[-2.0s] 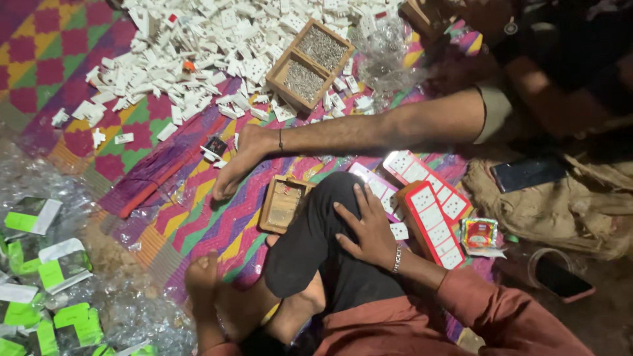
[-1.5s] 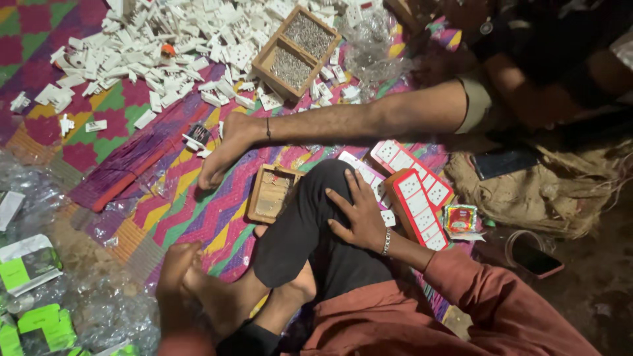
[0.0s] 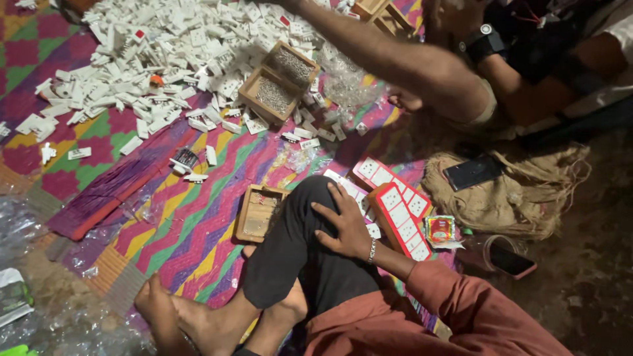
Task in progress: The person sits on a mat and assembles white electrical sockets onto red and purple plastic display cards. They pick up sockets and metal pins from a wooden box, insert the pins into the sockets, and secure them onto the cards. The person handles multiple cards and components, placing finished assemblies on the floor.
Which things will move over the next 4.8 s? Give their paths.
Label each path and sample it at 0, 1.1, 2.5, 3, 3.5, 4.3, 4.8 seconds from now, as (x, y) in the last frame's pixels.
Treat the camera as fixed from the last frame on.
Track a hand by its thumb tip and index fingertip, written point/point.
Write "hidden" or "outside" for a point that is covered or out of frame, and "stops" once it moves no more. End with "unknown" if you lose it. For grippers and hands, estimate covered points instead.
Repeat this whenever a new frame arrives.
blue-faced wooden switch box: hidden hidden (334, 84) (203, 197) (96, 292) (98, 307) (85, 314)
red-faced wooden switch box: hidden hidden hidden hidden hidden (269, 112) (136, 243)
left hand: (298, 274)/(296, 248) (150, 273)/(162, 286) (245, 196)/(229, 186) (222, 206)/(219, 199) (119, 268)/(122, 273) (119, 275)/(87, 270) (164, 245)/(146, 238)
right hand: (318, 233)/(315, 204) (318, 233)/(315, 205) (359, 60)/(346, 61) (230, 172)/(223, 155) (372, 56)/(360, 71) (276, 124)/(272, 126) (240, 156)/(224, 171)

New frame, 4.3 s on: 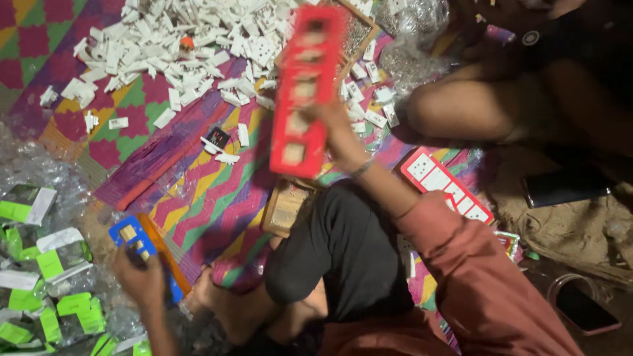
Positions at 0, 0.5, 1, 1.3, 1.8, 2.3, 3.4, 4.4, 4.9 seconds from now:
blue-faced wooden switch box: (149, 257) (140, 269) stops
red-faced wooden switch box: (309, 91) (169, 223) (173, 227) (172, 228) (169, 232) (166, 235) (158, 255) stops
orange-faced wooden switch box: hidden hidden hidden hidden hidden hidden (196, 236) (180, 243) (180, 243)
left hand: (158, 248)/(131, 239) (194, 229)/(179, 217) (195, 221)/(165, 222) (196, 227)/(140, 229) (195, 236)/(143, 229) (191, 229)/(147, 222) (187, 259)/(140, 249) (214, 249)/(161, 236) (202, 246)/(155, 250)
right hand: (315, 109)/(310, 108) (269, 152)/(252, 163) (391, 118)/(375, 119) (349, 175)/(346, 165) (356, 168)/(349, 163) (420, 115)/(420, 94) (190, 240)/(199, 220) (199, 232)/(202, 210) (349, 222)/(355, 192)

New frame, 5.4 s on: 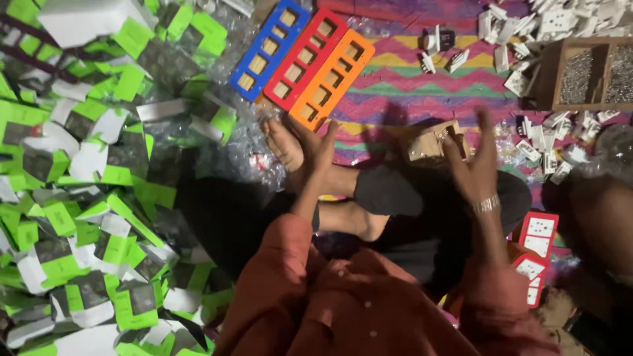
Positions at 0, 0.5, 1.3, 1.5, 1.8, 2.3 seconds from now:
orange-faced wooden switch box: (331, 79) (330, 80) (363, 106) (363, 107) (365, 104) (357, 104)
left hand: (339, 117)/(284, 105) (335, 114)/(289, 104) (329, 118)/(312, 89) (330, 125)/(314, 94) (331, 126)/(310, 92) (327, 138)/(286, 106)
right hand: (442, 136)/(481, 105) (363, 7)/(357, 23) (412, 55)/(403, 84) (414, 60)/(404, 97) (428, 56)/(410, 92) (410, 102)/(432, 60)

